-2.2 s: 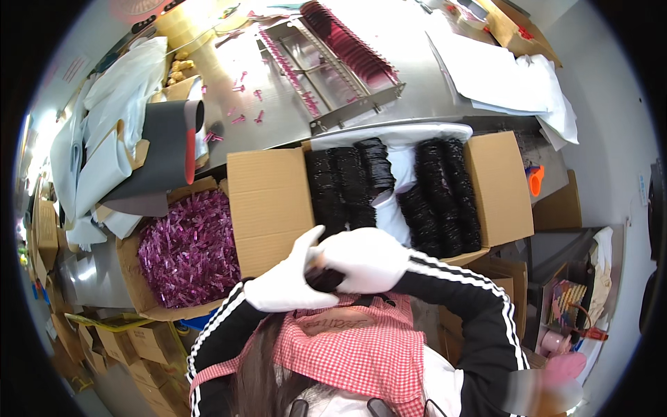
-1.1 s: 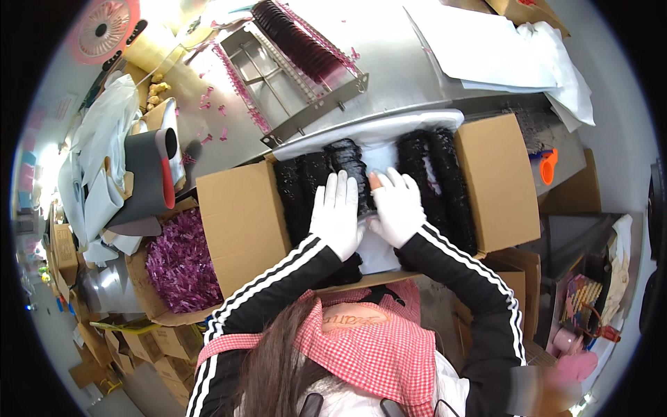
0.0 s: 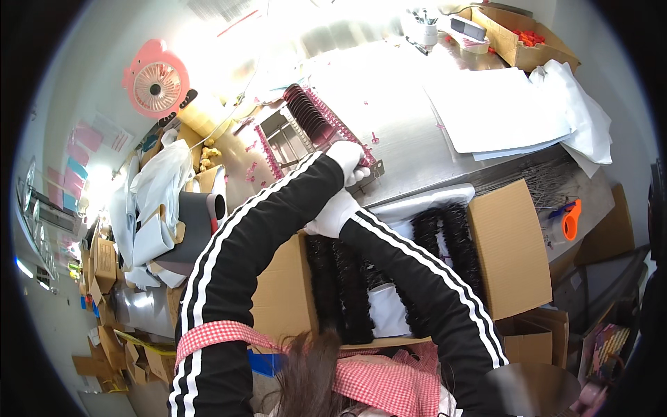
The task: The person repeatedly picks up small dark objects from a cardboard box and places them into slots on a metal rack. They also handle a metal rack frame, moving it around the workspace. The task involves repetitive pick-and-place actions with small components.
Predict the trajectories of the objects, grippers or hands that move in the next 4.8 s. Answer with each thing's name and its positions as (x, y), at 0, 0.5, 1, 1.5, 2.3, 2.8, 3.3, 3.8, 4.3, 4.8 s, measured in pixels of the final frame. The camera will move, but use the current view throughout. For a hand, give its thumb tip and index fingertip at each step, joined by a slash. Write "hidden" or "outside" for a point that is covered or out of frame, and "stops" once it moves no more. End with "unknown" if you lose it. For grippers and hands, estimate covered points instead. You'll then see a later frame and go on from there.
stack of dark lenses: (339, 146) (321, 195) (337, 185) (336, 176) (325, 178) (314, 202) (310, 141) (303, 141) (304, 135) (328, 230)
left hand: (360, 154)/(362, 162) (326, 194)/(322, 192) (311, 157)/(296, 142) (336, 138)/(313, 119) (330, 172)/(335, 159) (309, 174)/(331, 186) (301, 119)/(279, 92) (319, 105)/(308, 96) (291, 90)/(295, 80) (328, 208)/(335, 207)
right hand: (304, 226)/(302, 206) (322, 227)/(336, 171) (324, 203)/(318, 164) (329, 192)/(326, 176) (313, 206)/(325, 154) (308, 218)/(297, 184) (300, 154)/(307, 136) (304, 143)/(301, 138) (303, 140)/(305, 124) (325, 249)/(329, 195)

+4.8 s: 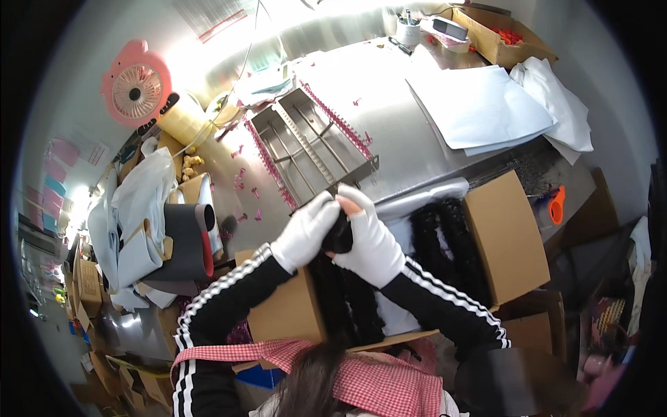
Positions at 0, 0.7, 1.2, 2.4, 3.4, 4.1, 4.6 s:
metal lens rack: (307, 146) (307, 146) (307, 146) (232, 229) (202, 319) (168, 338) (188, 341)
stack of dark lenses: (339, 231) (397, 318) (395, 284) hidden hidden hidden hidden
left hand: (336, 209)/(340, 208) (388, 348)/(383, 307) (391, 302)/(381, 263) (216, 275)/(166, 239) (188, 344)/(164, 318) (172, 350)/(162, 319) (176, 354)/(170, 315)
right hand: (333, 252)/(338, 196) (408, 327)/(403, 309) (397, 289)/(393, 271) (326, 227)/(331, 233) (206, 242)/(217, 254) (582, 106)/(578, 107) (561, 159)/(562, 164)

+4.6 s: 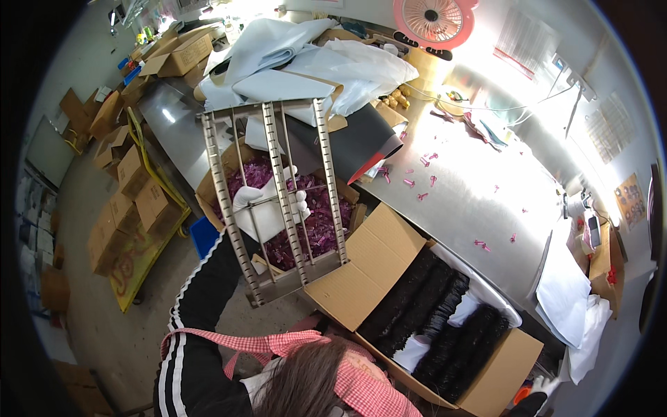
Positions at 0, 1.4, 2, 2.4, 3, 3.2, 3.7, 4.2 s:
metal lens rack: hidden hidden hidden hidden outside outside outside (519, 388)
left hand: (259, 195)/(294, 164) (334, 171)/(334, 148) (441, 316)/(464, 333) outside outside outside outside (614, 335)/(595, 364)

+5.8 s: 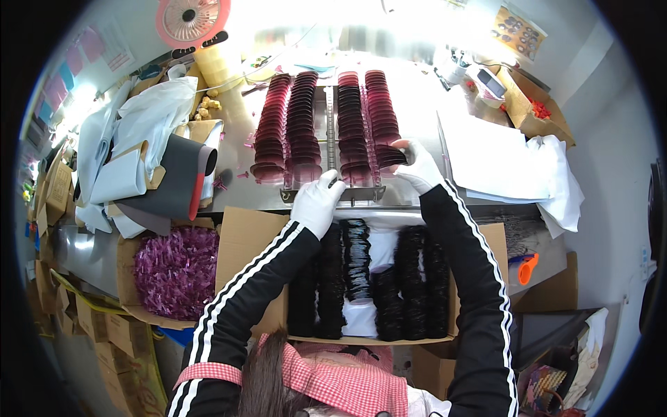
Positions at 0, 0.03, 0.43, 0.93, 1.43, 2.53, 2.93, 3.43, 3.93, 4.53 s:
stack of dark lenses: (391, 156) (390, 156) (378, 174) (355, 220) (352, 198) (358, 196) (354, 199) (355, 191) (346, 192) (357, 202)
left hand: (334, 196)/(340, 185) (334, 196)/(340, 186) (337, 195)/(340, 187) (346, 188)/(367, 192) (354, 201)/(355, 189) (363, 198)/(359, 185) (359, 208)/(365, 193) (365, 201)/(374, 184) (367, 191)/(360, 190) (357, 212)/(370, 193)
right hand: (390, 171)/(390, 143) (387, 171)/(383, 143) (380, 179)/(373, 153) (356, 229)/(354, 193) (376, 147)/(369, 123) (379, 120)/(386, 97) (372, 128)/(371, 105) (384, 109)/(376, 95) (386, 116)/(384, 105) (366, 105)/(363, 84)

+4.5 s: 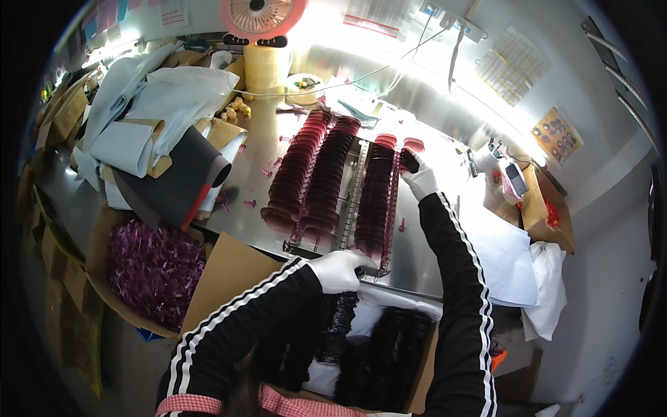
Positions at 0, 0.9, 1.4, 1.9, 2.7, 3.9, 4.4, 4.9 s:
stack of dark lenses: (360, 272) (368, 260) (331, 301) (348, 305) (363, 332) hidden hidden hidden
stack of dark lenses: (319, 221) (319, 221) (319, 221) (319, 221) (319, 221) (313, 223) (296, 253) (303, 288)
left hand: (357, 283)/(375, 267) (358, 231)/(371, 231) (325, 301)/(338, 278) (348, 291)/(352, 274) (316, 323)/(325, 304) (309, 247)/(305, 230) (313, 252)/(299, 232) (330, 259)/(328, 262)
right hand: (398, 171)/(403, 148) (409, 190)/(410, 178) (400, 150)/(400, 137) (412, 236)/(410, 209) (369, 341)/(365, 322) (317, 229)/(321, 197) (330, 218)/(321, 195) (354, 207)/(373, 179)

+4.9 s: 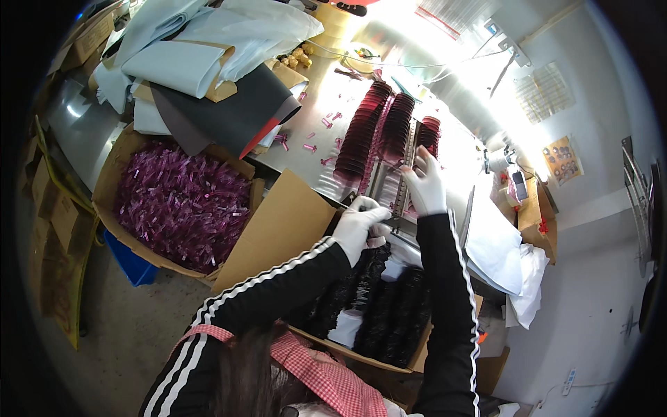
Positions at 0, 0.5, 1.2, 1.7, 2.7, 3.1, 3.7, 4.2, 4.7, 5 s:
stack of dark lenses: (372, 227) (381, 213) (377, 197) (383, 211) (388, 194) (382, 201) (384, 214) stops
single tinted lens: hidden hidden hidden hidden hidden hidden hidden (378, 77) (237, 132) (237, 132)
left hand: (385, 208)/(381, 210) (376, 216)/(381, 208) (372, 168)/(382, 167) (383, 216)/(383, 209) (387, 166)/(379, 161) (399, 205)/(395, 203) (391, 221)/(388, 210) (391, 220)/(390, 210) (383, 224)/(389, 214) (384, 226)/(389, 215)
right hand: (402, 169)/(419, 149) (377, 156)/(382, 127) (385, 192)/(380, 171) (386, 126)/(396, 108) (410, 167)/(406, 147) (411, 135)/(411, 126) (389, 112)/(395, 113) (372, 85)/(369, 82) (387, 105)/(391, 92) (382, 106)/(385, 91)

